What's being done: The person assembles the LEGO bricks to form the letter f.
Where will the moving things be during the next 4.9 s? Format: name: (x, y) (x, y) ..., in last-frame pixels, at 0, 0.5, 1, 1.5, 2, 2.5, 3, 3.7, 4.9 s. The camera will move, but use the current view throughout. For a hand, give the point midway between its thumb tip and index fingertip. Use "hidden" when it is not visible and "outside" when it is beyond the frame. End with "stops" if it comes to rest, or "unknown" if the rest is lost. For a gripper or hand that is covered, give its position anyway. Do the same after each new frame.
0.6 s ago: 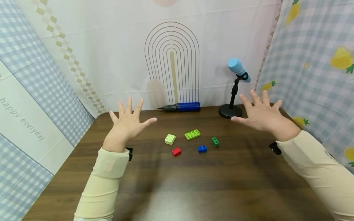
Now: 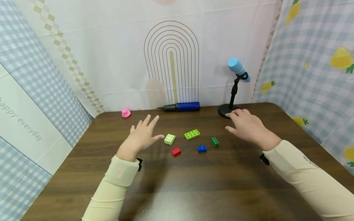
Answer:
small blue LEGO brick: (202, 149) (202, 149) (202, 149) (202, 149) (201, 150) (201, 150) (200, 151) (188, 150) (181, 150)
left hand: (163, 125) (170, 140) (175, 148) (175, 151) (177, 152) (181, 155) (178, 155) (181, 156) (180, 158)
right hand: (227, 122) (219, 140) (211, 149) (203, 146) (202, 150) (201, 150) (199, 152) (188, 151) (181, 152)

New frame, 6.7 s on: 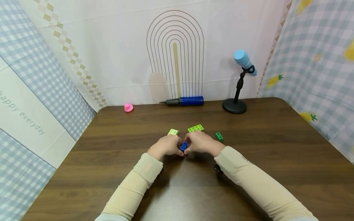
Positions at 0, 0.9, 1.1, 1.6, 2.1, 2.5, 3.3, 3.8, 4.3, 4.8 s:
long lime green LEGO plate: (196, 128) (194, 130) (193, 130) (193, 131) (193, 139) (193, 141) (191, 145) (189, 145) stops
right hand: (186, 147) (198, 130) (199, 128) (199, 132) (199, 141) (197, 142) (194, 146) (192, 146) (189, 147) (189, 147)

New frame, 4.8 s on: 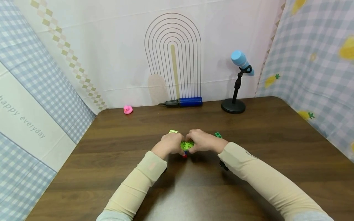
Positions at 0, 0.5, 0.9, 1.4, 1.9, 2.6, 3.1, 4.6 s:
small red LEGO brick: (185, 156) (186, 156) (186, 156) (186, 156) (186, 156) (180, 157) (171, 158) (171, 158)
small blue LEGO brick: (186, 153) (187, 153) (187, 153) (187, 153) (187, 153) (181, 154) (172, 155) (172, 155)
long lime green LEGO plate: (187, 145) (186, 145) (187, 146) (187, 146) (187, 146) (183, 147) (174, 147) (174, 148)
left hand: (186, 150) (186, 150) (187, 149) (188, 149) (188, 148) (179, 151) (170, 152) (171, 151)
right hand: (188, 147) (188, 147) (189, 148) (189, 148) (189, 148) (190, 145) (190, 145) (190, 135)

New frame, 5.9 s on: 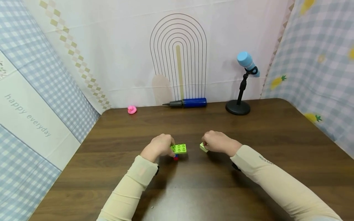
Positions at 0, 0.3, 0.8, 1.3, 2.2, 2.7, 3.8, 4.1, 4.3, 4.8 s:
small red LEGO brick: (176, 159) (180, 159) (186, 159) stops
small blue LEGO brick: (177, 156) (181, 156) (187, 156) stops
long lime green LEGO plate: (179, 149) (184, 149) (190, 149) (193, 148) (193, 148) (192, 149) (194, 151) stops
small dark green LEGO brick: (222, 136) (222, 136) (222, 136) (222, 138) (206, 136) (195, 142) (188, 146) stops
pale green square LEGO brick: (204, 147) (214, 149) (225, 151) stops
left hand: (176, 153) (180, 153) (186, 153) stops
right hand: (206, 147) (217, 149) (227, 150) (224, 136) (206, 137) (195, 143) (189, 147) stops

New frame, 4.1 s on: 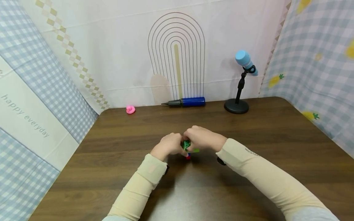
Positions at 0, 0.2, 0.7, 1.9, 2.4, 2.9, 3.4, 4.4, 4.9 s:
pale green square LEGO brick: (225, 148) (225, 148) (225, 148) (225, 148) (225, 148) (225, 148) (226, 147) (221, 146) (212, 143)
right hand: (189, 146) (188, 146) (188, 147) (188, 147) (191, 144) (213, 137) (226, 143) (222, 146) (213, 143)

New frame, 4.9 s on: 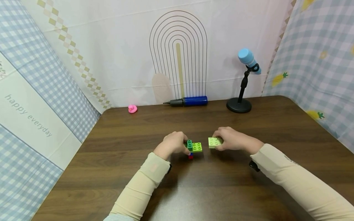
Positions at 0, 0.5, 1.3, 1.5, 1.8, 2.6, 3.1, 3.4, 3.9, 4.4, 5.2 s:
pale green square LEGO brick: (215, 142) (208, 141) (199, 140) (197, 140) (193, 140) stops
right hand: (216, 143) (209, 142) (200, 141) (197, 141) (194, 142) (194, 145) (195, 145) (195, 145) (194, 145) (193, 145) (199, 146)

